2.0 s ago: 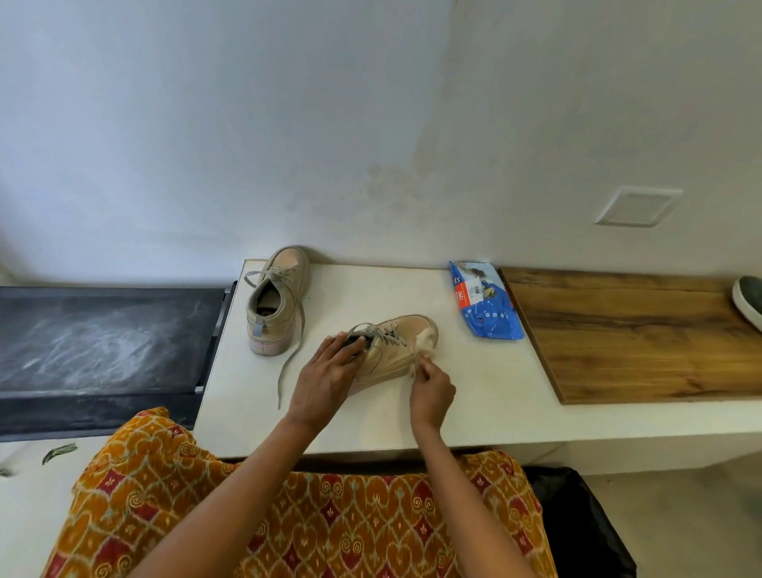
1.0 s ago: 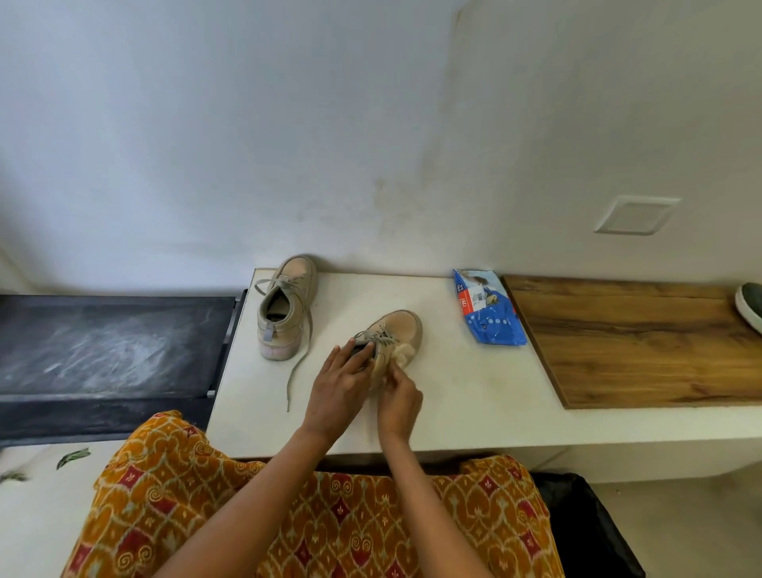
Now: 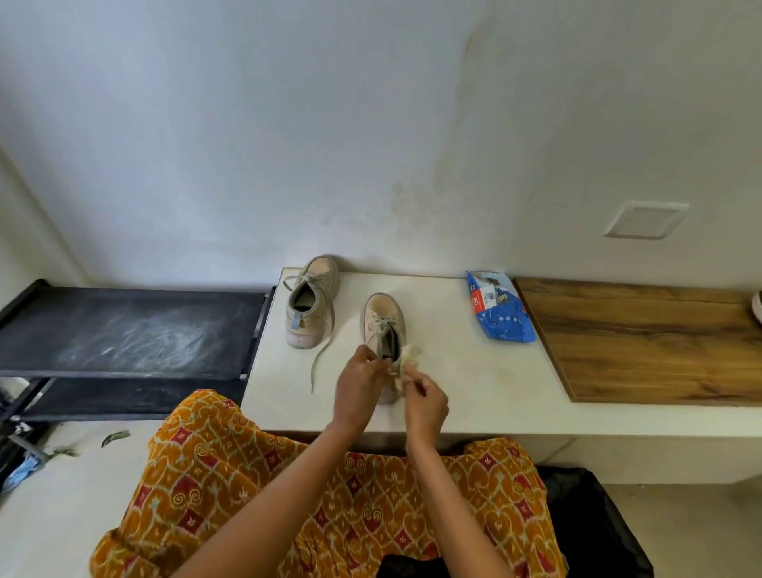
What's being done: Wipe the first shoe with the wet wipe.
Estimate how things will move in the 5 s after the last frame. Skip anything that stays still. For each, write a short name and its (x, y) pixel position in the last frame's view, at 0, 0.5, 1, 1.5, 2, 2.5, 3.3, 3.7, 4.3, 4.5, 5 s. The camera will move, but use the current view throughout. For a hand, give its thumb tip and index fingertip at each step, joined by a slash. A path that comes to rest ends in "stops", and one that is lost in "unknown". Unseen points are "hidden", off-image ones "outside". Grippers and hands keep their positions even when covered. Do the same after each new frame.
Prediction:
beige lace-up shoe: (383, 338) (386, 329) (397, 330) (404, 327) (403, 325) (402, 324) (409, 323) (408, 325) (405, 322) stops
crumpled wet wipe: (407, 362) (363, 338) (351, 338) (364, 296) (389, 315) (353, 298) (395, 338) (377, 339) (390, 314) (395, 339) (397, 321)
left hand: (388, 367)/(388, 364) (370, 343)/(376, 353) (350, 333)/(349, 345) (355, 307)/(362, 306) (381, 326)/(379, 317) (344, 313)/(351, 310) (395, 340)/(392, 333) (376, 338)/(374, 333) (386, 322)/(389, 313) (395, 351)/(399, 342) (396, 334)/(400, 326)
right hand: (407, 377)/(405, 365) (390, 351)/(390, 334) (432, 340)/(434, 339) (435, 335)/(436, 335) (431, 336)/(434, 335) (434, 334)/(436, 333) (428, 337)/(434, 335) (431, 341)/(431, 336) (417, 344)/(415, 332) stops

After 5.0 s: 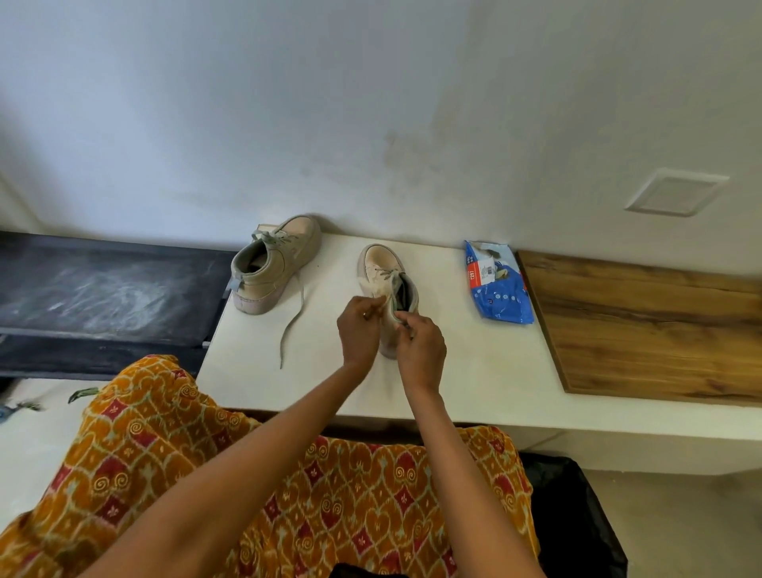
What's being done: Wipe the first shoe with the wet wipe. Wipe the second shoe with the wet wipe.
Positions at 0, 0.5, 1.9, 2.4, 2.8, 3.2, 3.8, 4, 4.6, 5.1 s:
beige lace-up shoe: (388, 293) (382, 299) (380, 297) (383, 293) (383, 292) (416, 271) (419, 279) stops
beige lace-up shoe: (274, 265) (274, 265) (274, 265) (274, 265) (274, 265) (274, 265) (274, 265) (271, 254) (280, 283) (275, 301)
crumpled wet wipe: (379, 294) (337, 306) (427, 342) (394, 354) (400, 353) (429, 345) (398, 360) (400, 354) stops
left hand: (377, 310)/(382, 300) (336, 322)/(337, 311) (376, 327)/(381, 312) (389, 330)/(398, 318) (391, 330)/(398, 314) (422, 295)/(429, 281) (347, 315)/(357, 299) (282, 282)/(291, 259) (259, 290)/(265, 268) (254, 302)/(266, 277)
right hand: (401, 324)/(399, 310) (389, 325)/(386, 309) (440, 344)/(435, 340) (408, 360)/(407, 357) (415, 357)/(414, 356) (436, 339)/(442, 346) (410, 350)/(405, 344) (419, 345)/(415, 339) (303, 322)/(324, 306) (307, 347)/(314, 344)

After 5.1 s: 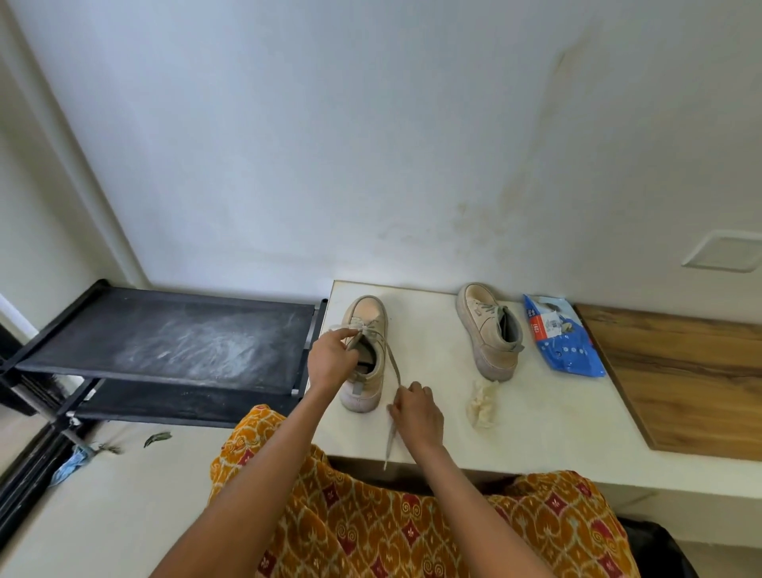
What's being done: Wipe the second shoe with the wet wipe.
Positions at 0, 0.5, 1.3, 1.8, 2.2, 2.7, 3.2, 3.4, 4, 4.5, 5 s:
beige lace-up shoe: (366, 353) (383, 372) stops
left hand: (350, 354)/(359, 330) (332, 343)/(343, 332) (346, 336)/(353, 333) (374, 333)/(369, 340) (373, 341)/(377, 345) (366, 385)/(363, 383) (366, 364)/(366, 366) (373, 386)/(369, 389) (383, 392)/(379, 390) (378, 379)/(378, 378) (373, 383)/(376, 374)
right hand: (394, 397)/(397, 394) (422, 333)/(422, 328) (390, 380)/(414, 359) (389, 381)/(397, 370) (402, 367)/(402, 355) (388, 369)/(388, 358) (394, 366)/(395, 361) (379, 376)/(381, 374) (384, 384)/(384, 383) (386, 372)/(384, 370) (380, 378)/(373, 365)

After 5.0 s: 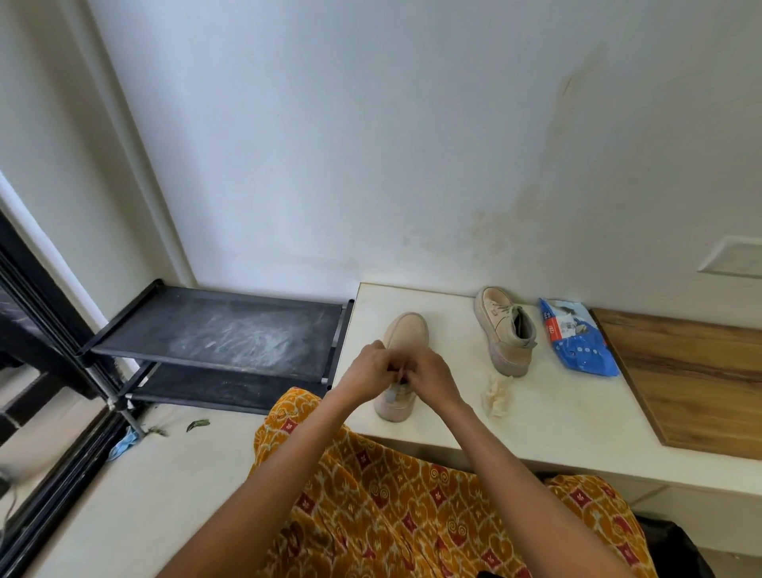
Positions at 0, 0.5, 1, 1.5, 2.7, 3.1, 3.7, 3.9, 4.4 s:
beige lace-up shoe: (401, 365) (405, 360) (427, 363) (423, 359) (424, 348) (420, 347) (416, 342) stops
crumpled wet wipe: (498, 396) (484, 374) (470, 353) (451, 347) (435, 359) (427, 352) (422, 329) (434, 337) (451, 328)
left hand: (396, 368)/(399, 361) (409, 377)/(407, 367) (401, 365)/(412, 360) (417, 415)/(402, 369) (408, 389)/(405, 357) (398, 381)/(401, 356) (379, 367)/(389, 348) (382, 367)/(389, 346) (386, 360)/(389, 347)
right hand: (402, 364)/(396, 353) (495, 395)/(498, 381) (476, 368)/(467, 362) (439, 362)/(444, 364) (439, 349)/(435, 348) (434, 346)/(429, 346) (428, 330)/(427, 339) (449, 343)/(441, 344) (469, 336)/(461, 337)

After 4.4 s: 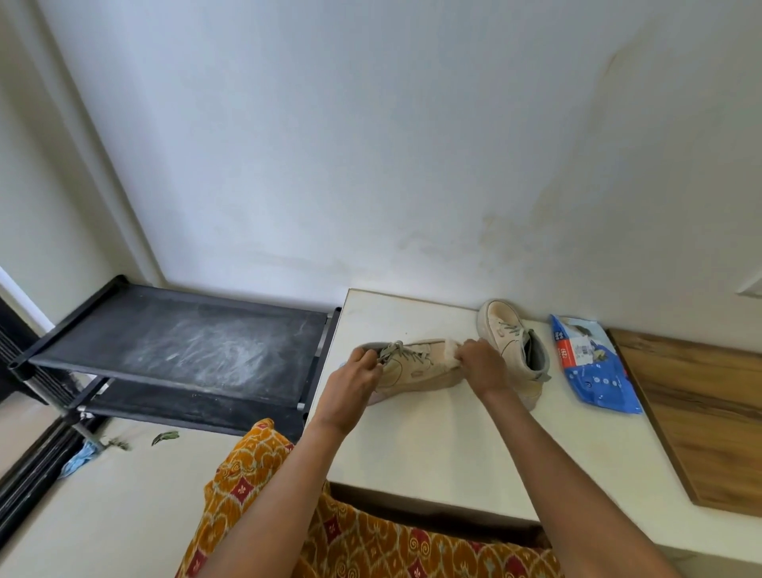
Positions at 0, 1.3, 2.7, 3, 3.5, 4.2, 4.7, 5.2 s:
beige lace-up shoe: (410, 368) (422, 405) (423, 406) (425, 408) (426, 411) (425, 413) (423, 406) (412, 390)
crumpled wet wipe: (450, 353) (452, 394) (460, 385) (467, 403) (469, 411) (470, 411) (480, 408) (414, 384)
left hand: (372, 390)/(377, 375) (378, 420)/(379, 402) (383, 416)/(385, 396) (381, 414)/(382, 397) (383, 412)/(382, 399) (385, 404)/(381, 401) (378, 421)/(378, 406) (377, 426)/(377, 417)
right hand: (470, 362)/(461, 362) (449, 394)/(452, 391) (473, 404)/(456, 400) (473, 404)/(462, 398) (484, 399)/(480, 397) (477, 427)/(467, 418) (479, 406)/(483, 397) (409, 395)/(406, 389)

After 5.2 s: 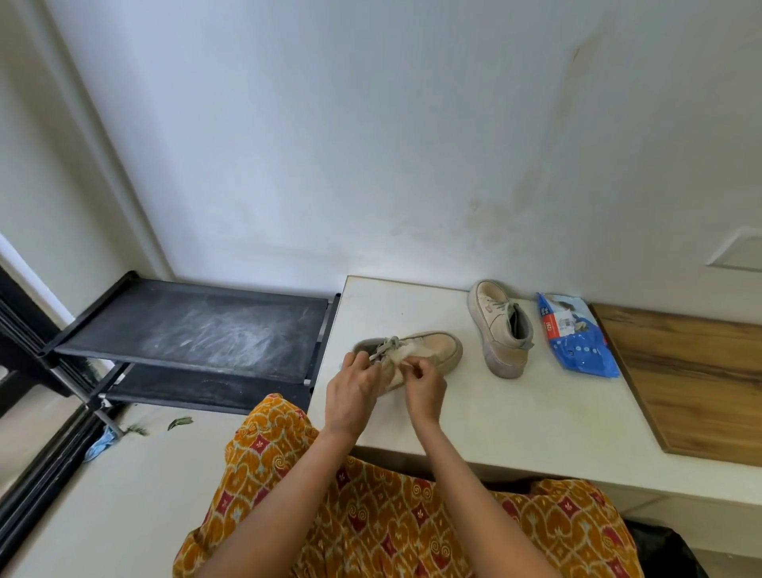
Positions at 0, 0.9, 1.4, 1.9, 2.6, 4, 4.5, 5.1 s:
beige lace-up shoe: (407, 359) (402, 350) (401, 338) (401, 341) (401, 345) (383, 346) stops
crumpled wet wipe: (410, 354) (416, 340) (426, 334) (416, 327) (423, 347) (415, 371) (412, 379) (414, 388)
left hand: (376, 392)/(377, 383) (373, 383)/(374, 371) (394, 395)/(398, 376) (377, 392)/(392, 364) (384, 390)/(394, 374) (397, 401)/(403, 379) (398, 402)/(404, 377) (395, 399)/(404, 372)
right hand: (405, 364)/(402, 359) (405, 351)/(401, 347) (427, 346)/(422, 334) (420, 337)/(414, 329) (421, 360)/(415, 349) (419, 370)/(416, 366) (414, 380)/(410, 383) (415, 387)/(412, 391)

